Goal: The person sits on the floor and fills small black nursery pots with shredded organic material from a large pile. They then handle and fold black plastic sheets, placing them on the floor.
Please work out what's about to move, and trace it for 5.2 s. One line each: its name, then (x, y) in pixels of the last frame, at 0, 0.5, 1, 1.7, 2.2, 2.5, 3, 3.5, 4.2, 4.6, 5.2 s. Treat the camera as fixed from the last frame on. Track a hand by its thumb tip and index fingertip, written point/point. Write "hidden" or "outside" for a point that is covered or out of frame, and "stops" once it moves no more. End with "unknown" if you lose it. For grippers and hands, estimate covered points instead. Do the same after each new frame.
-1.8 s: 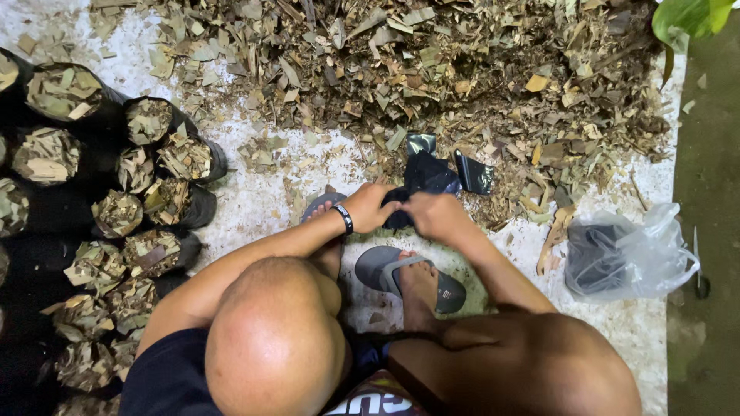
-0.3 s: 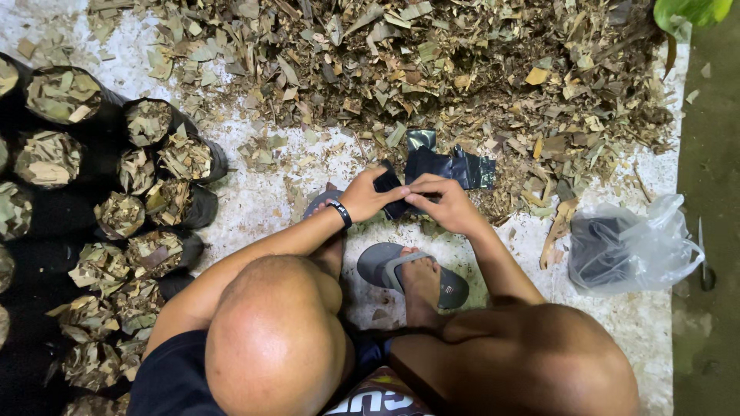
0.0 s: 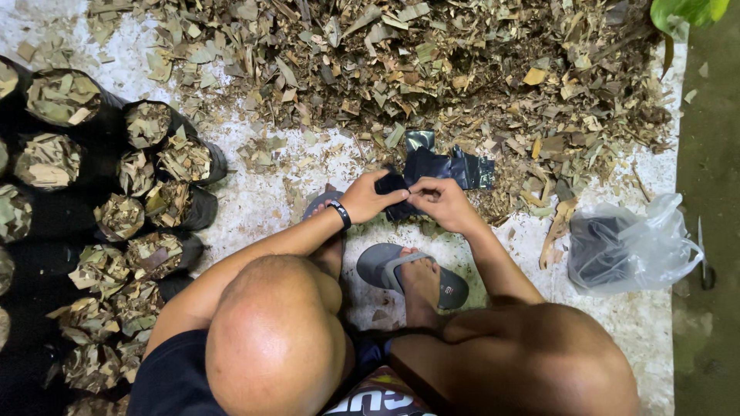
bunch of flat black plastic nursery bags: (395, 194) (396, 197) (397, 201) (400, 193) (403, 184) (403, 184) (405, 198) (404, 198) (396, 177) (392, 178) (402, 186)
left hand: (407, 196)/(399, 193) (405, 197)/(401, 195) (404, 201)/(405, 187) (404, 182)/(395, 181) (405, 188)/(401, 180) (403, 189)/(398, 181) (408, 190)/(406, 185) (407, 190)/(403, 184) (402, 178)/(397, 172) (399, 184)/(399, 169) (400, 200)/(399, 184)
right hand: (411, 200)/(410, 198) (412, 196)/(414, 196) (434, 184)/(428, 185) (397, 207)/(401, 180) (420, 181)/(418, 178) (413, 191)/(416, 190) (413, 182)/(404, 189) (419, 186)/(422, 191) (424, 179)/(425, 169) (405, 192)/(405, 174) (413, 184)/(415, 178)

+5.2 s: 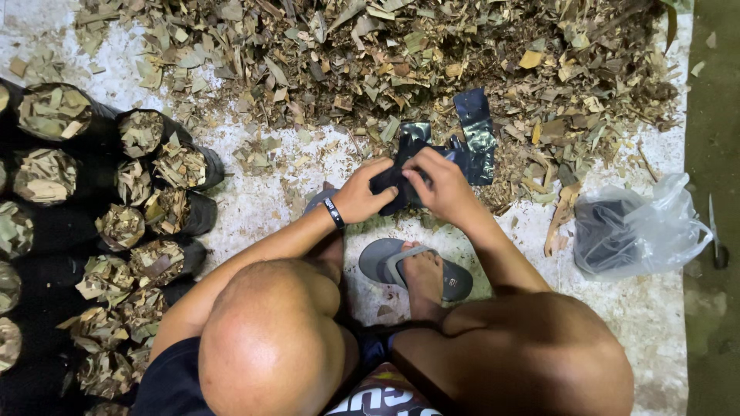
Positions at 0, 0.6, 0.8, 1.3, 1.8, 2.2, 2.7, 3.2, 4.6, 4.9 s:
bunch of flat black plastic nursery bags: (395, 176) (392, 196) (401, 167) (390, 167) (392, 182) (393, 179) (396, 179) (380, 159) (371, 144) (370, 144)
left hand: (395, 190)/(393, 174) (392, 190)/(398, 185) (406, 223)/(403, 151) (389, 170)/(400, 162) (397, 197)/(405, 181) (396, 179)/(404, 175) (399, 176)/(403, 178) (378, 156)/(399, 137) (383, 154)/(389, 139) (383, 149)/(391, 138)
right hand: (406, 174)/(407, 167) (406, 192)/(412, 186) (421, 164)/(427, 164) (412, 169)/(409, 156) (416, 188)/(412, 176) (416, 183)/(417, 176) (415, 176)/(419, 171) (461, 157)/(463, 166) (403, 174)/(401, 163) (402, 170)/(398, 157)

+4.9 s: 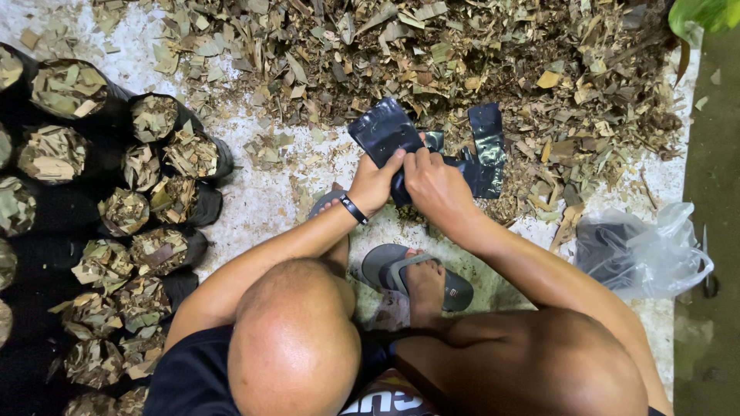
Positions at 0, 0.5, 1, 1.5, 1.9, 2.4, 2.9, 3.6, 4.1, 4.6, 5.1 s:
bunch of flat black plastic nursery bags: (391, 144) (392, 139) (411, 122) (426, 114) (422, 118) (435, 128) (413, 118) (411, 167) (412, 126) (399, 146) (400, 147)
left hand: (403, 151)/(411, 141) (410, 162)/(412, 144) (420, 167)/(405, 113) (431, 175)/(410, 94) (430, 177)/(410, 99) (427, 185)/(416, 107) (424, 163)/(409, 111) (406, 191)/(411, 162) (412, 168)/(401, 119) (397, 156)/(405, 146) (407, 154)/(407, 149)
right hand: (421, 173)/(418, 160) (419, 163)/(424, 161) (444, 160)/(443, 150) (451, 173)/(453, 160) (440, 172)/(444, 157) (437, 190)/(444, 183) (439, 169)/(435, 151) (439, 202)/(423, 180) (418, 168)/(430, 161) (426, 175)/(422, 164) (432, 182)/(432, 171)

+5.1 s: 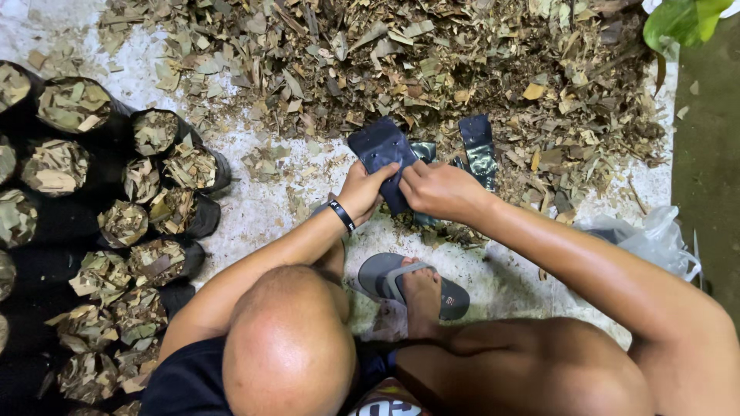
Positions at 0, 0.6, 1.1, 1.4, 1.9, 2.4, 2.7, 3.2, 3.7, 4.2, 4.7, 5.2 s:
bunch of flat black plastic nursery bags: (387, 159) (384, 158) (388, 155) (391, 161) (397, 150) (386, 141) (419, 178) (414, 156) (416, 159) (383, 144) (396, 161) (372, 159)
left hand: (394, 166)/(394, 161) (394, 166)/(390, 151) (402, 181)/(388, 149) (403, 183)/(390, 153) (406, 183)/(392, 144) (408, 166)/(405, 146) (418, 174)/(404, 169) (416, 188)/(413, 181) (409, 181)/(416, 164) (357, 138)/(369, 154) (381, 156)/(388, 151) (365, 136)/(400, 148)
right hand: (419, 192)/(418, 182) (419, 177)/(406, 166) (418, 186)/(419, 179) (415, 193)/(418, 186) (416, 188)/(413, 180) (413, 152)/(419, 158) (439, 153)/(425, 151) (422, 183)/(431, 181) (427, 165)/(427, 178) (402, 256)/(395, 242) (421, 188)/(418, 172) (390, 203)/(411, 164)

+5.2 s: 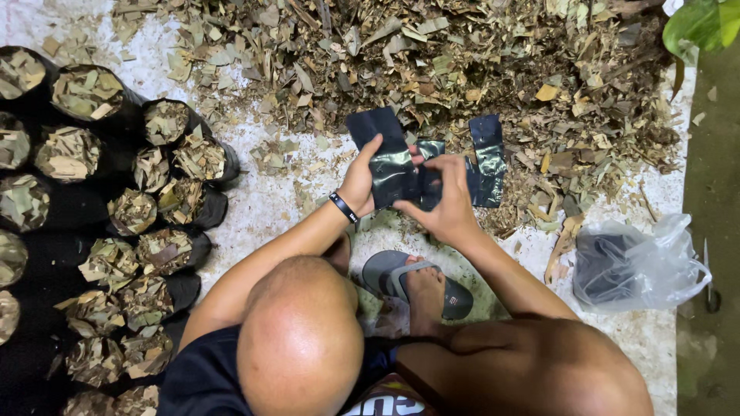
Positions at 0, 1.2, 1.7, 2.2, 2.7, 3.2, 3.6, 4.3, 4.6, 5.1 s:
bunch of flat black plastic nursery bags: (385, 157) (402, 186) (413, 195) (414, 220) (412, 183) (414, 186) (411, 194) (407, 189) (410, 188) (415, 170)
flat black plastic nursery bag: hidden hidden hidden (524, 126) (479, 171) stops
left hand: (378, 135)/(412, 148) (398, 155)/(422, 175) (409, 221)/(430, 206) (403, 247)/(431, 238) (410, 174)/(435, 191) (417, 183)/(432, 179) (408, 166)/(417, 177) (408, 162)/(415, 172) (414, 180)/(415, 174) (415, 173)/(414, 163)
right hand: (400, 202)/(424, 164) (413, 203)/(420, 201) (430, 184)/(434, 183) (574, 105)/(573, 118) (437, 203)/(441, 186) (435, 185)/(433, 173) (427, 198)/(429, 190) (418, 189)/(424, 182) (432, 199)/(424, 188) (425, 177)/(430, 176)

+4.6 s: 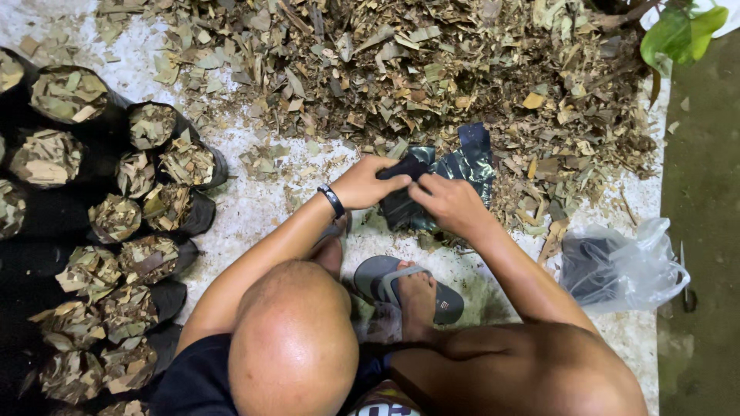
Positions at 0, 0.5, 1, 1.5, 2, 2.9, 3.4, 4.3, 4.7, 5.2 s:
bunch of flat black plastic nursery bags: (401, 187) (406, 170) (408, 178) (410, 195) (414, 180) (438, 179) (418, 209) (396, 198) (397, 199) (389, 178)
left hand: (405, 179)/(406, 173) (407, 173)/(405, 163) (413, 177)/(405, 174) (412, 194)/(408, 193) (412, 184)/(413, 183) (417, 200)/(423, 189) (412, 206)/(430, 177) (394, 173)/(415, 169) (397, 178)/(416, 170) (380, 146)/(402, 142)
right hand: (423, 199)/(416, 187) (417, 177)/(421, 176) (414, 181)/(418, 183) (415, 196)/(423, 198) (414, 187)/(426, 193) (457, 163)/(459, 150) (430, 189)/(422, 174) (416, 193)/(410, 178) (418, 196)/(424, 188) (400, 210)/(392, 204)

